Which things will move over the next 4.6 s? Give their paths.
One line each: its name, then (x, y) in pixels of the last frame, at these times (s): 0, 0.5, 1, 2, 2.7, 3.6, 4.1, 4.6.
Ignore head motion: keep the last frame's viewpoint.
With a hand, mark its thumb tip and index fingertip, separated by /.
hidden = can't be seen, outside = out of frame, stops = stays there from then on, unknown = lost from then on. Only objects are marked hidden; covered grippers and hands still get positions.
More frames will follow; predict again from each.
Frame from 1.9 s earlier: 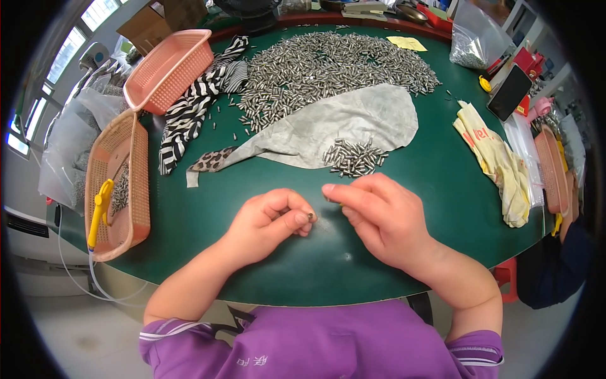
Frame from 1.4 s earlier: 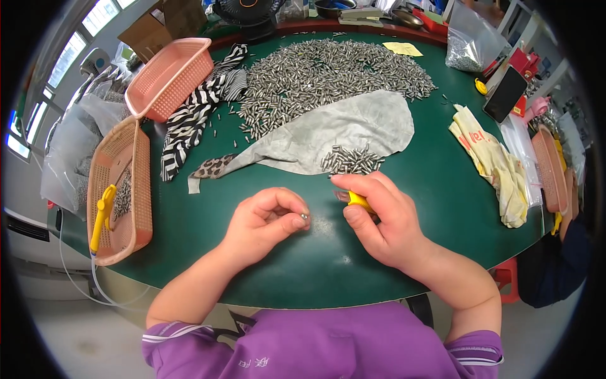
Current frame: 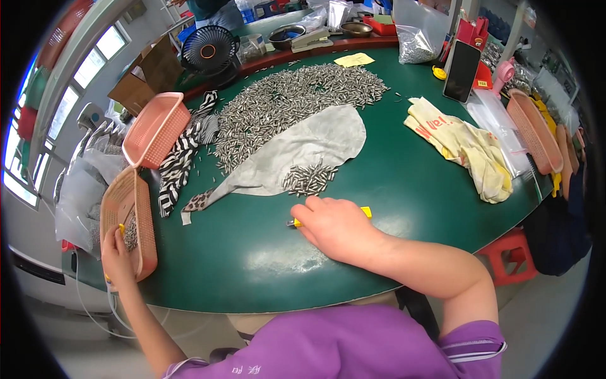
yellow utility knife: (329, 218) (325, 223) (326, 222) (308, 245) (303, 232) (294, 238) (293, 234) (290, 239)
small metal pen tip: hidden hidden hidden (288, 253) (285, 243) (281, 238) stops
left hand: (115, 231)/(115, 227) (275, 185)/(273, 180) (277, 189)/(274, 184) (287, 251)/(281, 202) (285, 251)/(284, 241) (280, 246)/(275, 236) stops
right hand: (303, 229)/(303, 218) (310, 234)/(304, 227) (309, 234)/(303, 227) (301, 251)/(285, 244) (298, 241)/(279, 223) (296, 242)/(274, 232) (299, 237)/(274, 226) (300, 242)/(274, 231)

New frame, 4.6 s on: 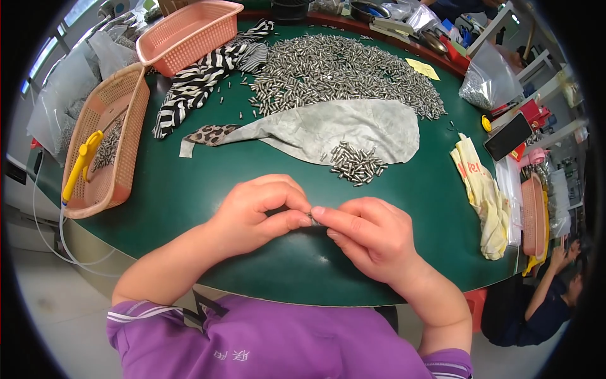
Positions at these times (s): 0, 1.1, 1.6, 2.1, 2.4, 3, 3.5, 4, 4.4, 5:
yellow utility knife: (327, 226) (328, 220) (352, 218) (328, 221) (325, 226) (329, 223) (327, 225) (329, 220) (354, 213) (329, 219)

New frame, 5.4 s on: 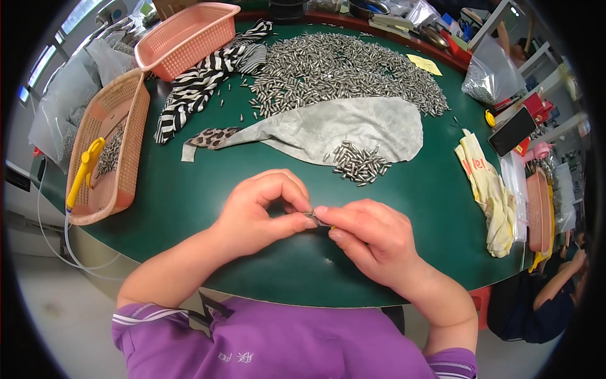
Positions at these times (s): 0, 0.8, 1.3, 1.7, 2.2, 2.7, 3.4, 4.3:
yellow utility knife: (330, 226) (328, 225) (356, 216) (327, 225) (358, 214) (327, 225) stops

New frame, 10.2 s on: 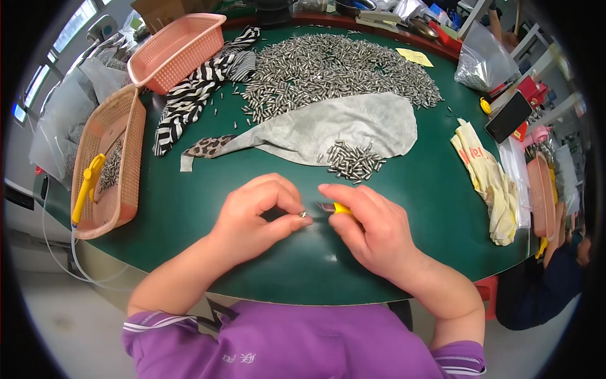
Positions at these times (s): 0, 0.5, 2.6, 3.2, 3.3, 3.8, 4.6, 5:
yellow utility knife: (343, 208) (344, 221) (399, 134) (427, 116) (425, 119) (373, 151) (358, 203) (357, 206)
left hand: (306, 221)/(293, 213) (305, 219)/(292, 210) (308, 155)/(301, 148) (305, 185)/(308, 177) (315, 206)/(321, 192) (306, 203)/(309, 200) (301, 210)/(309, 204) (303, 211)/(310, 208)
right hand: (327, 222)/(324, 195) (333, 228)/(315, 195) (389, 137)/(398, 119) (420, 116)/(423, 105) (421, 120)/(423, 105) (376, 152)/(361, 137) (338, 222)/(324, 203) (334, 223)/(325, 206)

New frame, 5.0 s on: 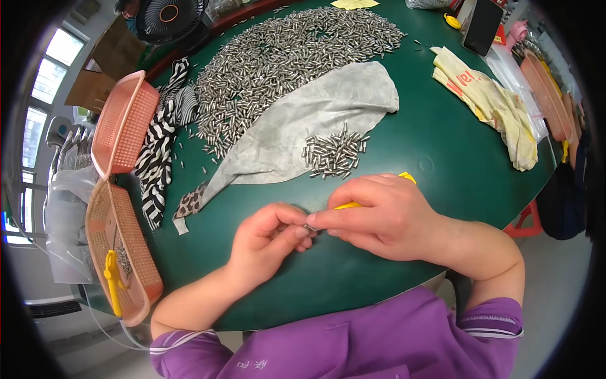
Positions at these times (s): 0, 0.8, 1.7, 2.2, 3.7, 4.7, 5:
left hand: (302, 229)/(308, 222) (301, 227)/(305, 223) (300, 224)/(303, 221) (300, 222)/(304, 221) (305, 229)/(298, 216) stops

